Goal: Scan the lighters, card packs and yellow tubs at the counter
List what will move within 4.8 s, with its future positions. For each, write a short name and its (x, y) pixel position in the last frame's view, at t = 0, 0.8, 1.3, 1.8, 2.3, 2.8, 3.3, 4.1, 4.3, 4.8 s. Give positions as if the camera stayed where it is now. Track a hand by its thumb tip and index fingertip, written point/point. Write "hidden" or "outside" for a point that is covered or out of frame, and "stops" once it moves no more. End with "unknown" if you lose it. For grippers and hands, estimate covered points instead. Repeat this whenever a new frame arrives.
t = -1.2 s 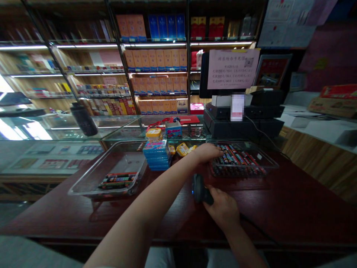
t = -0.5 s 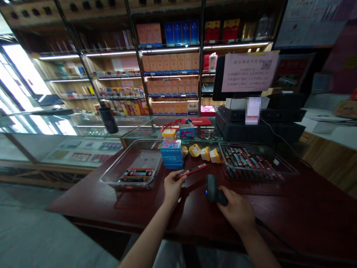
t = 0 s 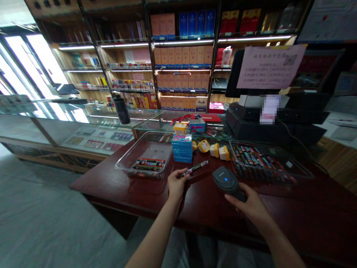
black barcode scanner: (228, 183) (229, 183) (226, 183) (225, 187) (224, 188) (225, 188) (224, 187) (226, 186) (226, 188) (236, 194)
red and black stick pack: (194, 168) (195, 168) (194, 168) (171, 154) (150, 162) (154, 163) (155, 162) hidden hidden hidden
left hand: (191, 175)/(187, 169) (192, 175)/(188, 169) (190, 173)/(187, 169) (155, 150)/(154, 147) (140, 152)/(140, 154) (150, 166)/(151, 165) (151, 164)/(152, 164) (234, 158)/(235, 159) (255, 157)/(257, 157) (268, 164)/(277, 168)
right hand: (226, 194)/(228, 187) (224, 193)/(227, 193) (231, 191)/(231, 181) stops

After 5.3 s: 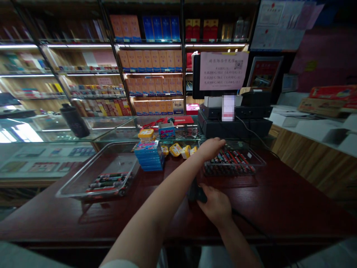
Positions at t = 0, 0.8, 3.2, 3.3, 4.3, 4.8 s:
red and black stick pack: (226, 144) (169, 176) hidden hidden hidden (123, 159)
left hand: (219, 149)/(223, 147) (163, 185)/(162, 183) unknown
right hand: (201, 197)/(200, 186) (195, 202)/(197, 192) (199, 201)/(200, 191) (199, 201)/(200, 191) (201, 200)/(200, 188) (201, 199)/(201, 187)

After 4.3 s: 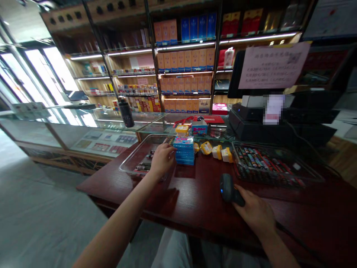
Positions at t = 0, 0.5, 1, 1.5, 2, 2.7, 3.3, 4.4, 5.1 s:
black barcode scanner: (230, 190) (230, 189) (231, 190) (231, 190) (231, 188) (231, 188) (244, 182) (237, 185) (233, 191)
red and black stick pack: hidden hidden hidden hidden (249, 155) (220, 157) (212, 165) (211, 163) (154, 145)
left hand: (175, 153)/(179, 151) (238, 157)/(243, 157) (244, 157)/(247, 159) (244, 158)/(248, 154) (241, 160)/(249, 163) (217, 160)/(212, 157) (209, 168)/(204, 164) (207, 167)/(201, 163) (145, 141)/(134, 141)
right hand: (236, 198)/(235, 186) (236, 197)/(236, 185) (236, 196)/(235, 185) (236, 195)/(235, 185) (236, 194)/(236, 184) (237, 196)/(236, 184) (239, 191)/(243, 192) (241, 194)/(242, 184) (240, 198)/(239, 189)

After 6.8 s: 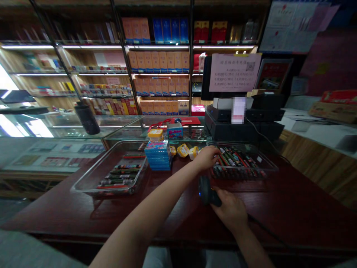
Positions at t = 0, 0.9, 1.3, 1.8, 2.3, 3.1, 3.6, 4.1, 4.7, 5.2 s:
red and black stick pack: (219, 159) (209, 145) (186, 168) (186, 165) (187, 166) (182, 167) (120, 158) (127, 173) hidden hidden
left hand: (217, 158)/(222, 156) (211, 147)/(208, 145) (182, 170)/(178, 167) (179, 169)/(178, 168) (179, 169)/(178, 168) (171, 168)/(171, 167) (96, 152)/(98, 153) (116, 167)/(111, 169) (122, 163)/(125, 161) (190, 157)/(196, 155)
right hand: (214, 200)/(213, 187) (213, 199)/(213, 188) (214, 200)/(212, 189) (202, 201)/(205, 197) (199, 201)/(202, 201) (213, 196)/(213, 186) (211, 198)/(211, 189) (210, 199)/(211, 190) (211, 198)/(211, 189) (211, 198)/(211, 187)

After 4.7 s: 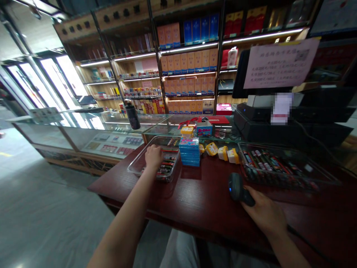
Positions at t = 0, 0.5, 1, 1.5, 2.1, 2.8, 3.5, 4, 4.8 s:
black barcode scanner: (238, 190) (238, 187) (242, 190) (240, 188) (239, 187) (247, 182) (243, 183) (241, 188) (239, 189)
red and black stick pack: hidden hidden hidden (276, 151) (219, 163) (214, 162) (213, 162) (212, 164) hidden
left hand: (161, 152)/(163, 150) (224, 152)/(230, 151) (262, 160)/(274, 164) (269, 156)/(274, 156) (210, 161)/(206, 162) (208, 165)/(204, 164) (208, 165)/(204, 164) (204, 161)/(203, 163) unknown

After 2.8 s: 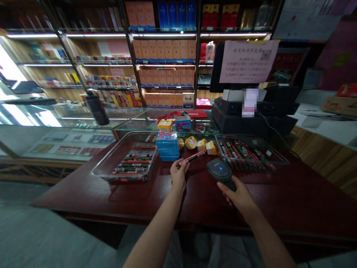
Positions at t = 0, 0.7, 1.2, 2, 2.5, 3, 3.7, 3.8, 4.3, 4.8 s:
black barcode scanner: (221, 173) (219, 175) (217, 180) (215, 181) (216, 180) (216, 180) (216, 178) (216, 177) (223, 183) (216, 177)
red and black stick pack: hidden hidden hidden hidden hidden hidden hidden hidden (252, 151) (228, 132)

